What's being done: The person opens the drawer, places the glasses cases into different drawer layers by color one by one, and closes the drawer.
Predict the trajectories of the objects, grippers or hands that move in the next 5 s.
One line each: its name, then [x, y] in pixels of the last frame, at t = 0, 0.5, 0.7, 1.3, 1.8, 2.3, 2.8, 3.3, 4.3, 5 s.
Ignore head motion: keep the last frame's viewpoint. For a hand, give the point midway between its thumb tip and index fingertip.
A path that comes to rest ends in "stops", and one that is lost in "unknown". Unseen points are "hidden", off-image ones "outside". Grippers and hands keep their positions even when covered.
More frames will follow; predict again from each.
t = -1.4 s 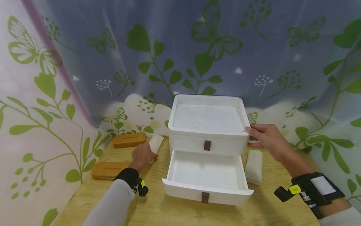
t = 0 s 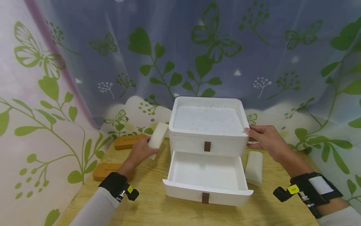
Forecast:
white glasses case: [157, 138] [155, 131] [155, 129] [161, 128] [181, 135] [198, 147] [209, 163] [208, 165] [203, 167] [203, 166]
left hand: [157, 143] [156, 136] [156, 135] [160, 135] [176, 142] [189, 150] [197, 161] [197, 162] [193, 164] [196, 160]

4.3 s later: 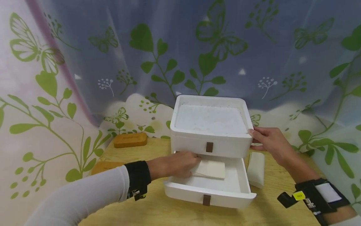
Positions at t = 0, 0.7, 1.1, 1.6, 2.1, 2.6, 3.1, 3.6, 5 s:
left hand: [194, 164] [197, 161] [198, 162] [202, 156] [186, 130] [175, 119] stops
right hand: [245, 128] [245, 129] [245, 128] [245, 129] [245, 129] [245, 129] [244, 128] [245, 128] [255, 150]

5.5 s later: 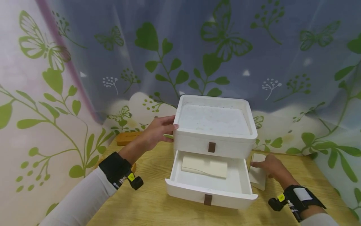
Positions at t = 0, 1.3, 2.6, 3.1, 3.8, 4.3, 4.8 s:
white glasses case: [258, 171] [261, 174] [267, 172] [273, 170] [281, 161] [280, 156] [272, 154]
right hand: [254, 161] [252, 170] [259, 170] [267, 167] [277, 155] [276, 148] [266, 148]

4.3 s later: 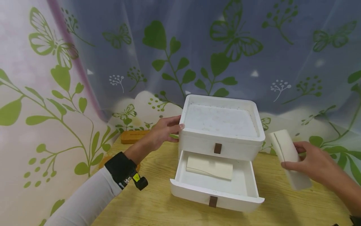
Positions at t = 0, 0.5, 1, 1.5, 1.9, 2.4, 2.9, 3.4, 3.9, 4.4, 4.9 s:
white glasses case: [290, 159] [282, 158] [257, 160] [230, 170] [222, 174] [217, 180] [216, 182] [214, 182] stops
right hand: [284, 151] [273, 151] [250, 155] [226, 165] [217, 168] [213, 175] [215, 180] [212, 180] stops

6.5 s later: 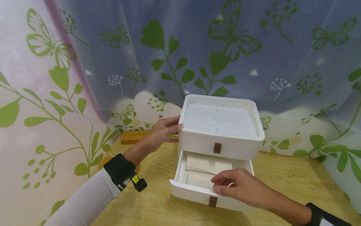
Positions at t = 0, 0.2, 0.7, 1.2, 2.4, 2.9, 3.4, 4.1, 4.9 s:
white drawer with brown pull tab: [213, 194] [213, 194] [213, 194] [213, 194] [214, 194] [214, 193] [214, 188] [216, 179] [215, 170]
right hand: [211, 182] [210, 190] [211, 212] [209, 211] [211, 205] [212, 205] [212, 200] [214, 189] [214, 179]

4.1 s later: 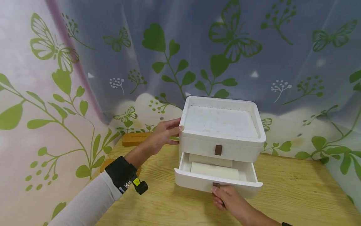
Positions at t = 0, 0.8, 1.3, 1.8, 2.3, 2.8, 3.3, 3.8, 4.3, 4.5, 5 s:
white drawer with brown pull tab: [217, 181] [216, 172] [216, 166] [216, 164] stops
right hand: [215, 191] [215, 181] [215, 174] [214, 170] [214, 167] [214, 170] [213, 173] [245, 134] [259, 125] [259, 126] [255, 130]

